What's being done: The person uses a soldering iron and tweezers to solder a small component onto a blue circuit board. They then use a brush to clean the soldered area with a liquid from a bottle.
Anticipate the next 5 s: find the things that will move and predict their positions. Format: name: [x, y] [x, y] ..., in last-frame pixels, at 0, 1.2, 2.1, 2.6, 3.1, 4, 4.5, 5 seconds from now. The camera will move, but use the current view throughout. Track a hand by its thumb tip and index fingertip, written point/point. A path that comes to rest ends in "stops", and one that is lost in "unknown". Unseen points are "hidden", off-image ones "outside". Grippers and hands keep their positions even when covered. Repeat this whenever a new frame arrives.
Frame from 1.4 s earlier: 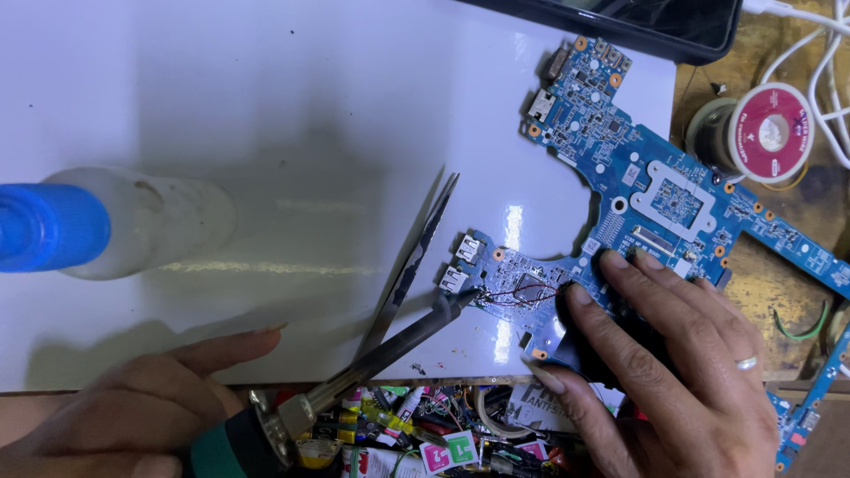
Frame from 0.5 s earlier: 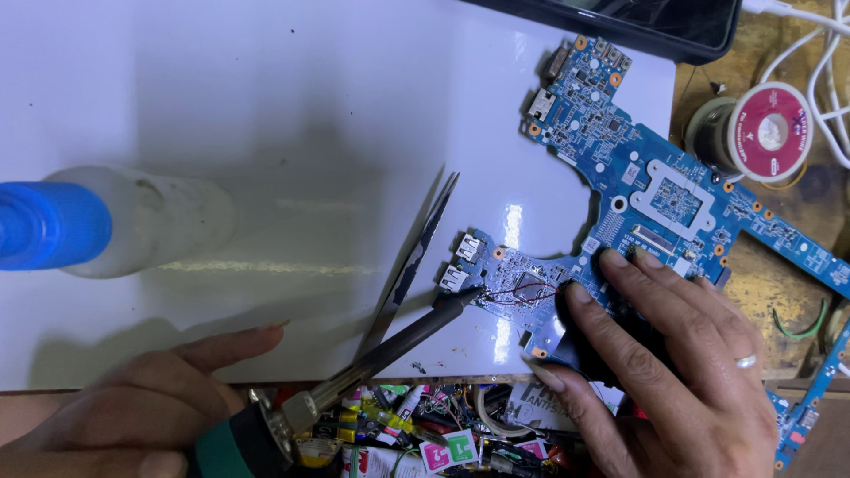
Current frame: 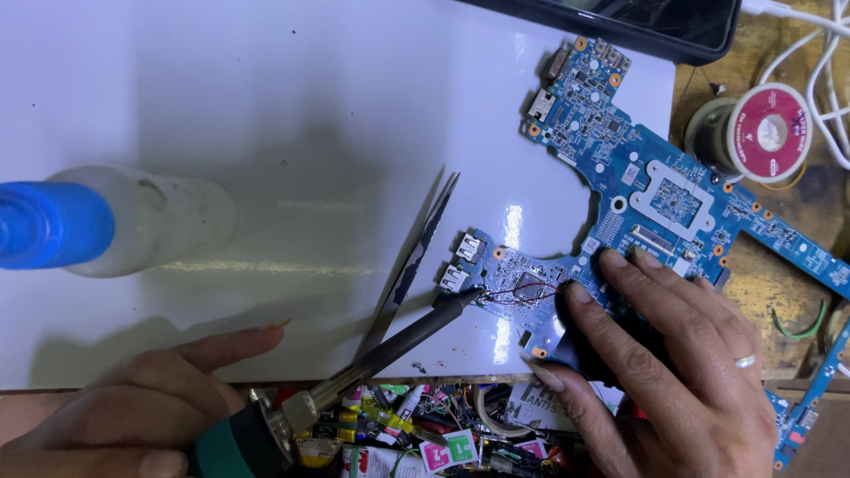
soldering iron with green handle: [295, 414] [280, 420] [290, 435] [299, 428] [304, 426] [307, 423] stops
left hand: [150, 471]/[178, 455] outside/[152, 455] [162, 474]/[158, 458] [180, 461]/[180, 444] [185, 461]/[180, 445] [181, 455]/[187, 438] stops
right hand: [539, 368]/[578, 292] [544, 370]/[578, 291] [574, 399]/[589, 321] stops

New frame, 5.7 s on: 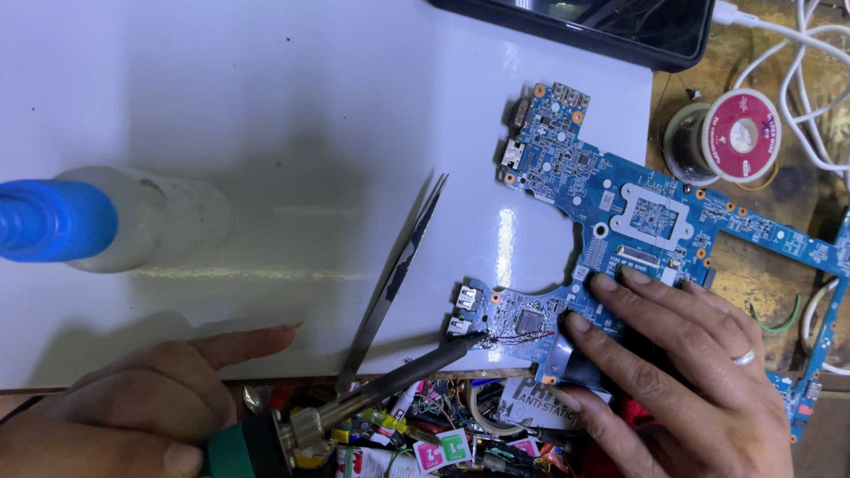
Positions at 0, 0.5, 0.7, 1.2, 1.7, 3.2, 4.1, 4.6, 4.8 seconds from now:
left hand: [173, 465]/[182, 449] outside/[165, 436] outside/[169, 437] [218, 476]/[179, 440] [220, 467]/[179, 434] outside/[182, 455] [209, 476]/[185, 459] [224, 465]/[191, 449] outside/[191, 461]
right hand: [562, 396]/[578, 321] [536, 352]/[556, 294] [529, 342]/[523, 307] [525, 340]/[517, 311] [527, 339]/[516, 310] [524, 340]/[516, 307] stops

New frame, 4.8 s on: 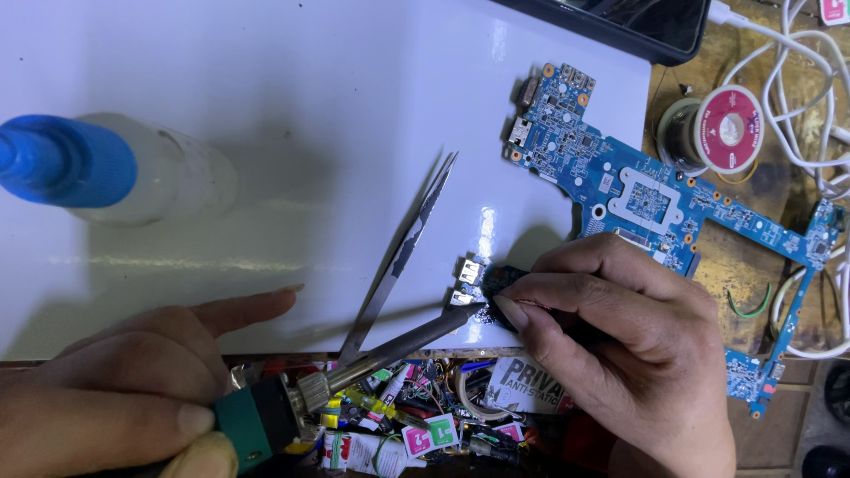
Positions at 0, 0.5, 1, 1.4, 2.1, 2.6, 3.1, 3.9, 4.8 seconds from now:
soldering iron with green handle: [308, 393] [309, 392] [308, 393] [312, 391] [312, 391] [307, 393] [307, 394] [309, 400] [268, 403]
left hand: [231, 450]/[205, 430] [229, 452]/[207, 427] [217, 450]/[196, 413] [224, 454]/[195, 419] [236, 434]/[200, 401] [233, 443]/[196, 407] [234, 428]/[190, 399] [235, 454]/[204, 419] [172, 431]/[154, 430]

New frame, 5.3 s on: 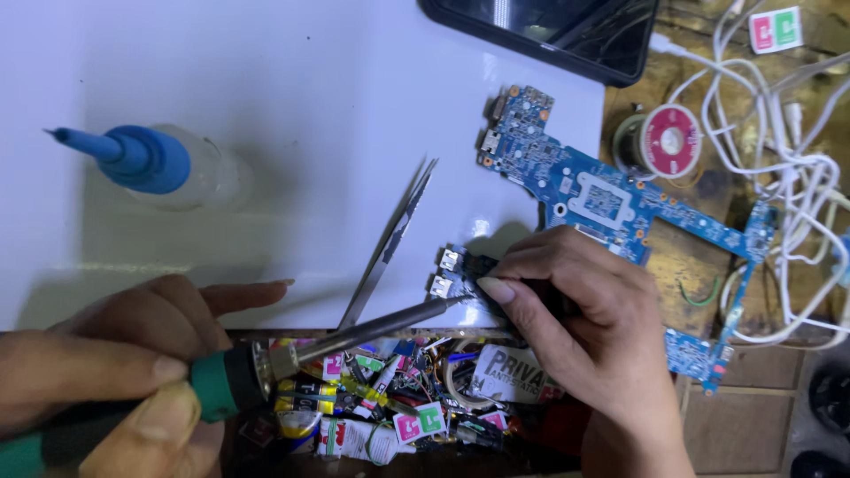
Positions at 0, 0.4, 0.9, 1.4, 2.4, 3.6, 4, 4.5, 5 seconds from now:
soldering iron with green handle: [252, 372] [230, 378] [234, 400] [215, 391] [234, 336] [202, 292] [239, 311] [409, 225] [440, 214]
blue circuit board: [588, 215] [588, 215] [588, 215] [588, 215] [592, 221] [592, 214] [593, 210] [591, 218] [579, 238]
left hand: [207, 379]/[188, 385] [182, 387]/[167, 365] [194, 404]/[175, 381] [146, 399]/[149, 370] [145, 368]/[163, 338] [129, 319]/[124, 275] [156, 314]/[161, 277] [366, 186]/[336, 219] [424, 132]/[390, 193]
right hand: [495, 283]/[500, 276] [493, 303]/[503, 291] [494, 310]/[512, 304] [500, 326]/[499, 300] [496, 334]/[539, 286] [568, 347]/[571, 313] [567, 347]/[586, 299] [556, 359]/[570, 346] [543, 386]/[562, 353]

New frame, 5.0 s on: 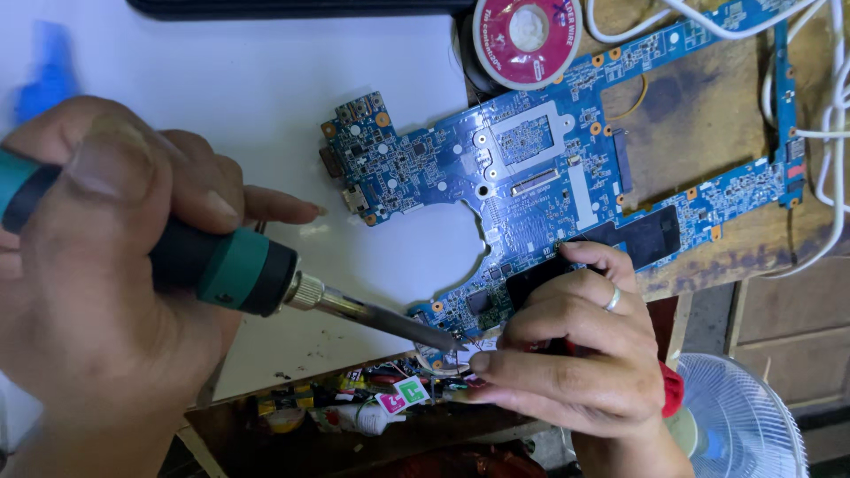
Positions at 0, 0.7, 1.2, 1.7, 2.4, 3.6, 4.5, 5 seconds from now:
soldering iron with green handle: [239, 270] outside outside [77, 466] [207, 311] [265, 271] [263, 265] [270, 262]
plastic bottle with blue nozzle cap: [45, 86] [45, 86] outside hidden hidden hidden hidden hidden
left hand: [118, 201]/[174, 257] outside outside/[25, 455] outside/[28, 446] [107, 234]/[142, 277] [227, 177]/[218, 234] [209, 174]/[218, 233] [220, 182]/[226, 222]
right hand: [472, 402]/[489, 365] [343, 297]/[286, 200] [154, 200]/[7, 86] unknown

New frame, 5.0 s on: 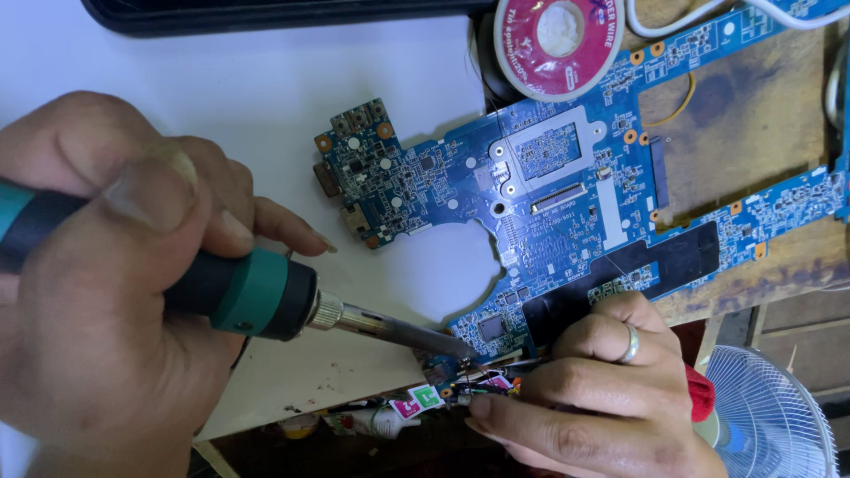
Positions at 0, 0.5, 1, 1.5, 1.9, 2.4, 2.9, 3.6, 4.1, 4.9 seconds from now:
thin red jumper wire: [494, 378] [492, 377] [487, 377] [485, 377] [487, 376] [484, 415] [490, 411] stops
left hand: [170, 196]/[187, 246] [196, 183]/[208, 252] [193, 194]/[209, 247] [201, 178]/[204, 237] [205, 172]/[211, 237] [184, 182]/[198, 250] [188, 179]/[211, 235] [194, 170]/[216, 233] [195, 172]/[218, 229] [198, 177]/[219, 236]
right hand: [477, 411]/[480, 406] [480, 411]/[479, 412] [489, 411]/[479, 409] [488, 413]/[476, 409] [485, 414]/[475, 404] [472, 412]/[497, 359] [480, 381]/[486, 352] [481, 373]/[490, 342] stops

